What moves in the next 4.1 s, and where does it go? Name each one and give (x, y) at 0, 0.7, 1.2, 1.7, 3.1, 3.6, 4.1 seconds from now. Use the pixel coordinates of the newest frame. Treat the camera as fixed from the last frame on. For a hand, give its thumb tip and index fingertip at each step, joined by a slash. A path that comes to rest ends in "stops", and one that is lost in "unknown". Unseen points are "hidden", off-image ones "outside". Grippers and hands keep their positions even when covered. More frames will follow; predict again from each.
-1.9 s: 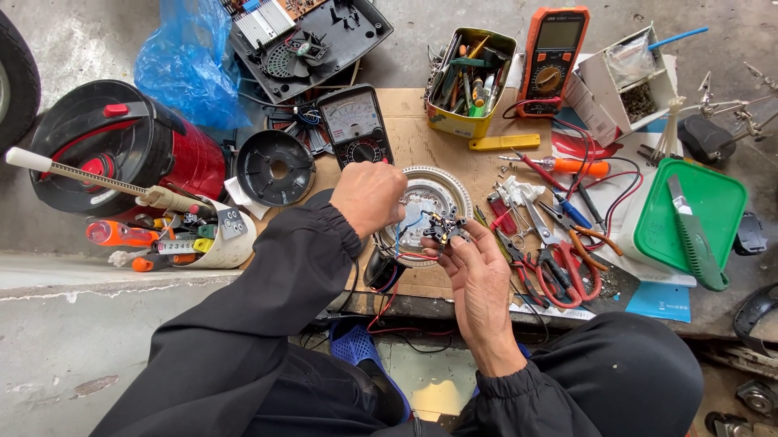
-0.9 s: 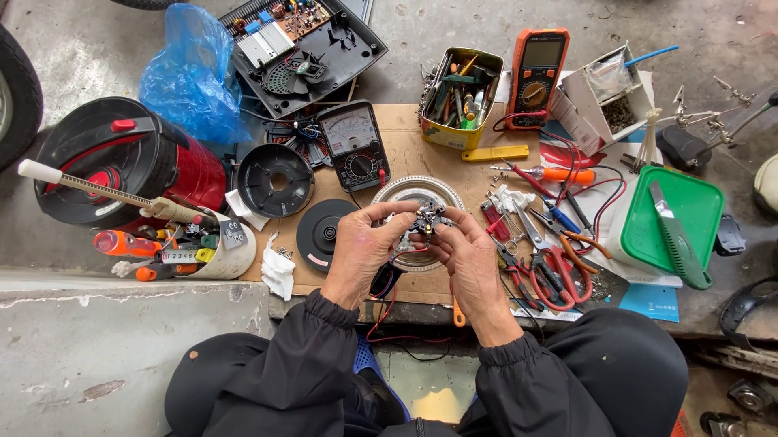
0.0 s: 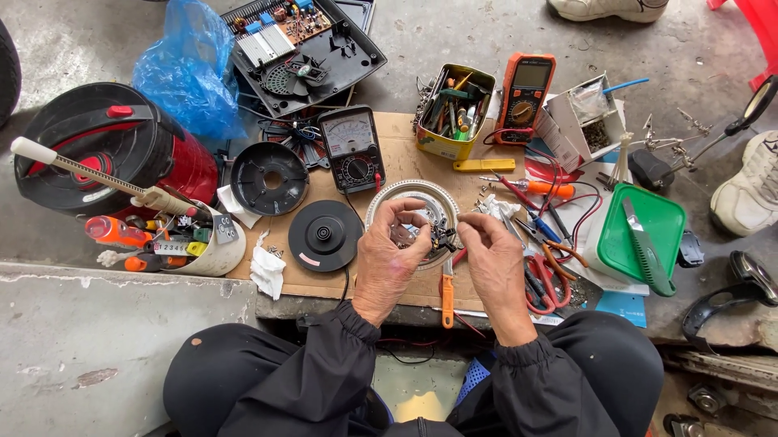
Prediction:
left hand: (428, 232)/(423, 207) (429, 226)/(428, 195) (449, 256)/(436, 213) (440, 255)/(429, 218) (438, 238)/(418, 211) (376, 228)/(389, 192) (395, 217)/(397, 205)
right hand: (460, 228)/(457, 217) (434, 216)/(434, 217) (466, 225)/(467, 230) (447, 236)/(449, 240) (447, 232)/(443, 214) (451, 228)/(445, 214) (451, 233)/(449, 218)

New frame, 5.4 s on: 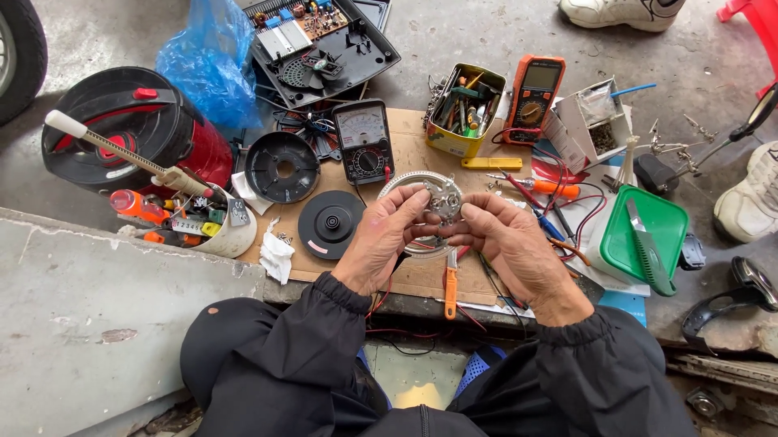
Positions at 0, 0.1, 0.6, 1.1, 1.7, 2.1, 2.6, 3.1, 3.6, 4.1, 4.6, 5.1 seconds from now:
black kettle thermostat coupler with wires: (434, 226) (433, 229) (426, 231) (441, 230) (441, 228) (441, 228) (434, 221) (426, 213) (417, 211) (416, 212) stops
small silver metal mounting plate: (444, 203) (444, 199) (453, 208) (478, 194) (469, 207) (468, 211) (466, 215) (458, 197) (455, 205) stops
left hand: (425, 193)/(432, 188) (427, 192)/(434, 187) (432, 201)/(438, 197) (454, 253)/(427, 207) (443, 277)/(427, 249) (448, 249)/(439, 193) (445, 240)/(433, 195) (446, 231)/(420, 191) (442, 226)/(419, 185) (447, 224)/(418, 188) (409, 203)/(419, 188) (404, 208)/(418, 185)
right hand: (468, 209)/(460, 202) (464, 209)/(458, 201) (475, 202)/(467, 196) (479, 205)/(483, 176) (474, 218)/(471, 201) (477, 213)/(474, 204) (472, 213)/(480, 205) (452, 201)/(467, 191) (463, 201)/(477, 194) (456, 203)/(469, 195) stops

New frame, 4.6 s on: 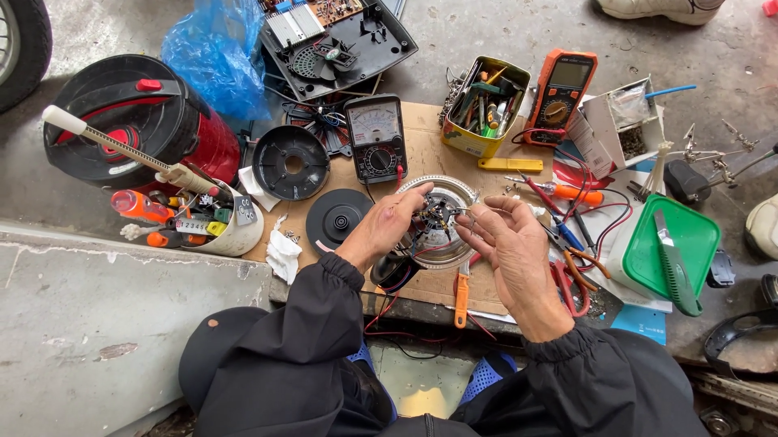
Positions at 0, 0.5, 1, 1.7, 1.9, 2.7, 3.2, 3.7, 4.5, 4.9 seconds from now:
small silver metal mounting plate: (472, 209) (471, 210) (468, 214) (474, 214) (482, 212) (460, 210) (448, 207) (450, 217) (451, 223) (453, 223)
left hand: (427, 201)/(439, 184) (423, 206)/(438, 181) (447, 238)/(436, 183) (458, 234)/(449, 190) (454, 238)/(442, 189) (452, 240)/(443, 188) (453, 242)/(442, 186) (450, 243)/(443, 187) (455, 244)/(448, 208) (451, 245)/(445, 209)
right hand: (477, 206)/(490, 198) (476, 208)/(491, 198) (477, 211)/(489, 199) (481, 222)/(491, 209) (484, 222)/(502, 203) (458, 232)/(463, 187) (458, 235)/(461, 189) (456, 243)/(443, 209) (456, 238)/(439, 213) (455, 238)/(441, 206)

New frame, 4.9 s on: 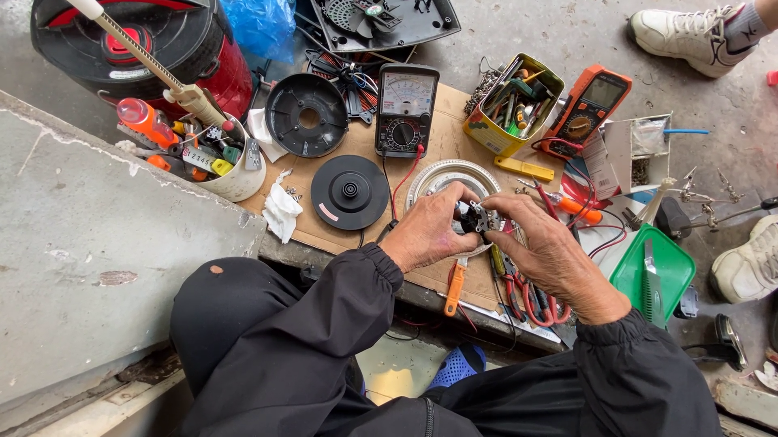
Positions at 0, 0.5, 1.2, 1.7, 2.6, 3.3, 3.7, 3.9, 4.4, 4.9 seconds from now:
black kettle thermostat coupler with wires: (470, 217) (471, 216) (470, 216) (469, 216) (467, 222) (464, 226) (464, 228) (466, 227) (470, 212) (442, 195)
small silver metal mounting plate: (485, 218) (484, 216) (484, 213) (482, 214) (464, 208) (470, 214) (470, 217) (470, 216) (466, 220) hidden
left hand: (476, 240)/(475, 204) (481, 239)/(473, 202) (478, 232)/(471, 198) (475, 232)/(475, 187) (472, 219)/(455, 188) (485, 216)/(459, 214) (479, 215)/(461, 215) (479, 216)/(465, 220) (470, 208)/(438, 205) (457, 205)/(439, 186)
right hand: (488, 235)/(481, 200) (487, 234)/(479, 200) (485, 229)/(479, 196) (481, 233)/(478, 199) (493, 208)/(488, 209) (485, 214)/(478, 209) (484, 215)/(482, 210) (482, 214)/(478, 210) (474, 214)/(484, 197) (456, 227)/(452, 190)

